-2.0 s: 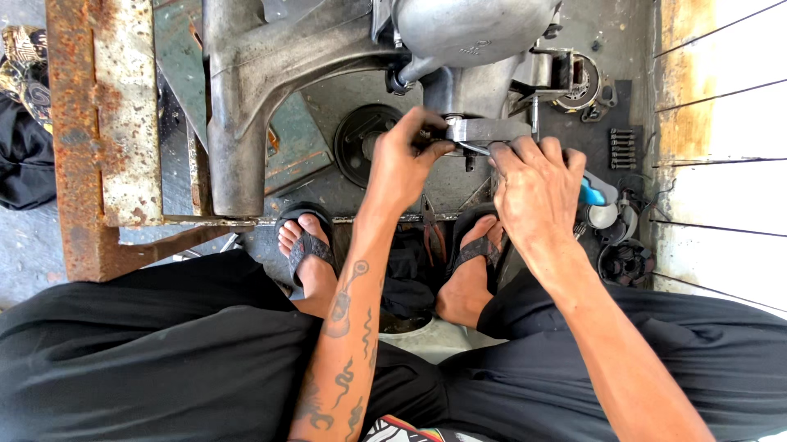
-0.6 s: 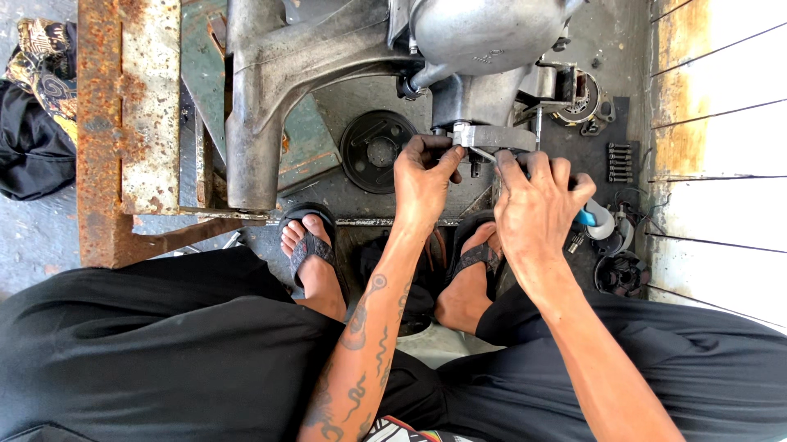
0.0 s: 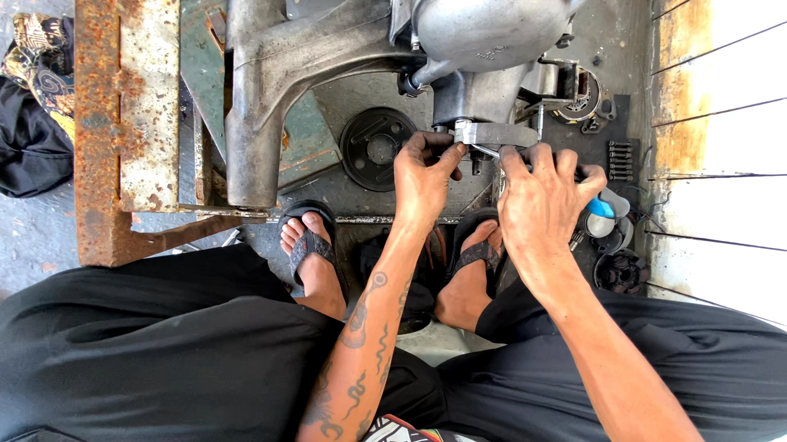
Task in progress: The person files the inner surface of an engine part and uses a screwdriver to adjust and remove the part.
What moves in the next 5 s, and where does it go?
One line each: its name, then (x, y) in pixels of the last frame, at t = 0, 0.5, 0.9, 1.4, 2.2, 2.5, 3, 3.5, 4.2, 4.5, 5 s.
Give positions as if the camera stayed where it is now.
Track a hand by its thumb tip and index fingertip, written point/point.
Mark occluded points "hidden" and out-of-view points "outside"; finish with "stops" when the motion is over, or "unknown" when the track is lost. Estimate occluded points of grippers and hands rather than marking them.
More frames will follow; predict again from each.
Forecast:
blue-handled screwdriver: (539, 178) (540, 177) (538, 178) (533, 173) (523, 185) (507, 193) (490, 206) (497, 200) (495, 219) (552, 206) (533, 178)
left hand: (459, 147)/(450, 142) (460, 148)/(451, 142) (460, 147)/(452, 144) (455, 148)/(451, 145) (459, 143)/(451, 139) (455, 146)/(452, 137) (446, 145)/(449, 138) (453, 153)/(455, 149) (503, 236)/(511, 194) (465, 176)/(462, 170) (447, 153)/(446, 153)
right hand: (520, 169)/(510, 161) (515, 177)/(507, 160) (518, 177)/(504, 158) (514, 170)/(498, 164) (478, 163)/(488, 158) (463, 157)/(473, 159) (447, 174)/(453, 174) (478, 166)/(476, 156) (488, 208)/(474, 197) (520, 189)/(519, 191) (500, 183)/(513, 158)

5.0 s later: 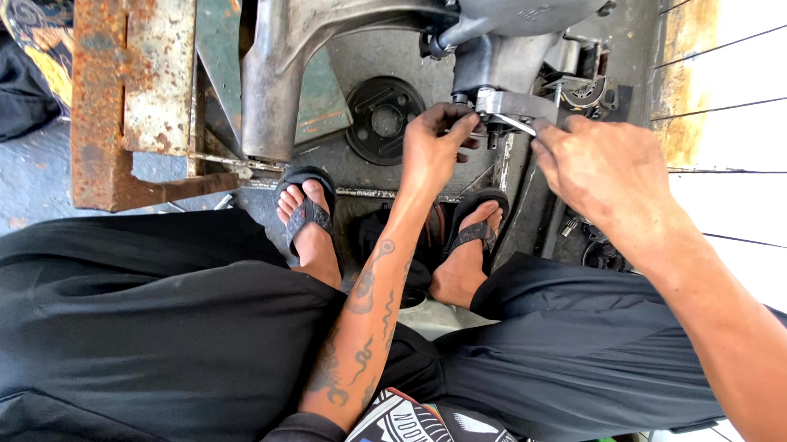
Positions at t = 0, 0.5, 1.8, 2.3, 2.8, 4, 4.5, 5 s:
blue-handled screwdriver: (566, 147) (561, 142) (563, 133) (549, 148) (556, 150) (560, 146) (551, 146) (535, 149)
right hand: (532, 150)/(545, 126) (533, 140)/(562, 150) (532, 126)/(565, 137) (529, 142)/(548, 145) (537, 142)/(553, 148) (536, 140)/(554, 144) (525, 141)/(546, 138) (516, 144)/(528, 147)

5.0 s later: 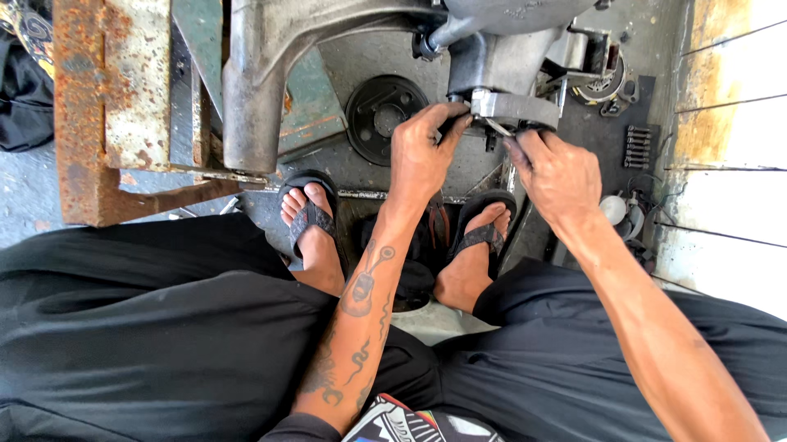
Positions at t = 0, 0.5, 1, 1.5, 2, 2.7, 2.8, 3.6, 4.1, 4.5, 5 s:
blue-handled screwdriver: (531, 151) (537, 152) (535, 150) (523, 150) (532, 157) (538, 155) (538, 154) (533, 148) (533, 149) (522, 153) (494, 161)
left hand: (470, 117)/(469, 111) (471, 113)/(469, 108) (472, 115)/(472, 124) stops
right hand: (510, 146)/(524, 149) (513, 138)/(526, 149) (509, 137)/(524, 147) (487, 140)/(493, 163) (511, 152)/(522, 155) (513, 142)/(524, 149) (515, 139)/(526, 146) (504, 131)/(519, 143) (505, 134)/(517, 146) (501, 146)/(511, 150) (486, 128)/(492, 125)

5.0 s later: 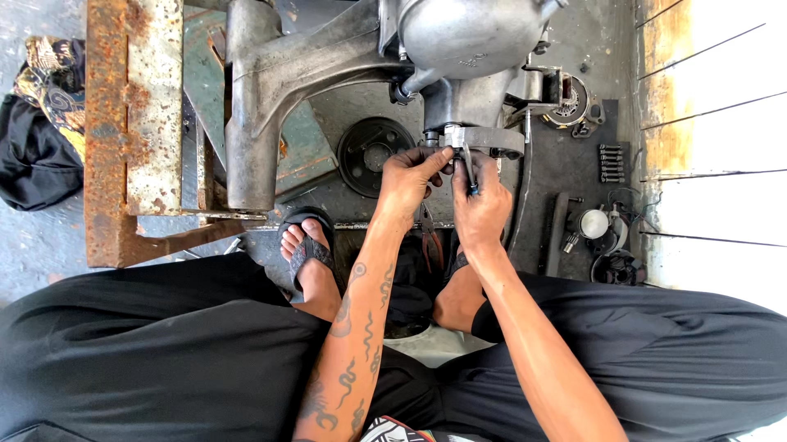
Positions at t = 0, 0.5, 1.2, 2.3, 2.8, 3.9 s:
blue-handled screwdriver: (473, 189) (473, 186) (477, 224) (557, 247) (510, 252) (467, 206)
left hand: (450, 149)/(448, 158) (448, 148)/(447, 159) (453, 197)/(451, 196) (530, 223)/(526, 225) (429, 159)/(434, 161) (426, 171)/(431, 155)
right hand: (463, 161)/(467, 158) (456, 157)/(460, 155) (464, 206)/(465, 202) (562, 228)/(554, 236) (497, 230)/(492, 248) (453, 184)/(450, 165)

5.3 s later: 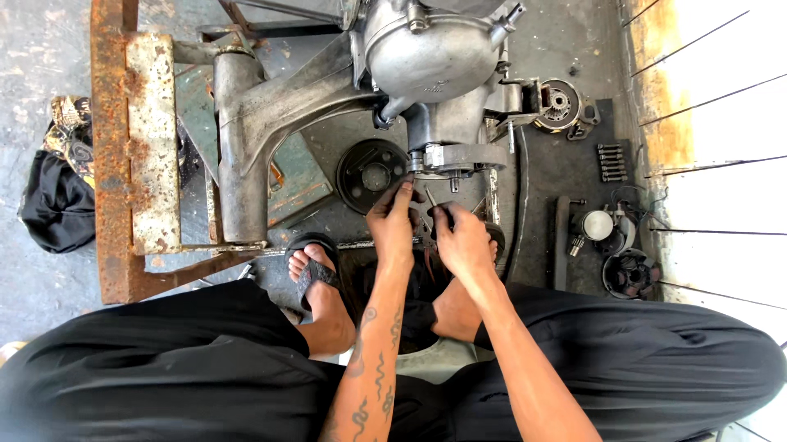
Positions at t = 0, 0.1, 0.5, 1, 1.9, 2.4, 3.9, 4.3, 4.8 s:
blue-handled screwdriver: (448, 223) (447, 229) (457, 238) (467, 203) (476, 199) (473, 202) (484, 202) (483, 200) (485, 194)
left hand: (409, 186)/(413, 181) (413, 187)/(416, 178) (411, 184)/(420, 179) (410, 171)/(426, 172) (415, 179)/(406, 171) (417, 173)/(408, 169) (409, 169)/(409, 166) (407, 170)/(403, 166) (413, 172)/(412, 166)
right hand: (437, 211)/(435, 220) (435, 216)/(437, 228) (449, 218)/(442, 223) (452, 194)/(451, 188) (445, 188)/(446, 183) (446, 193)/(446, 184) (456, 196)/(456, 193) (455, 193)/(454, 187) (466, 196)/(458, 181)

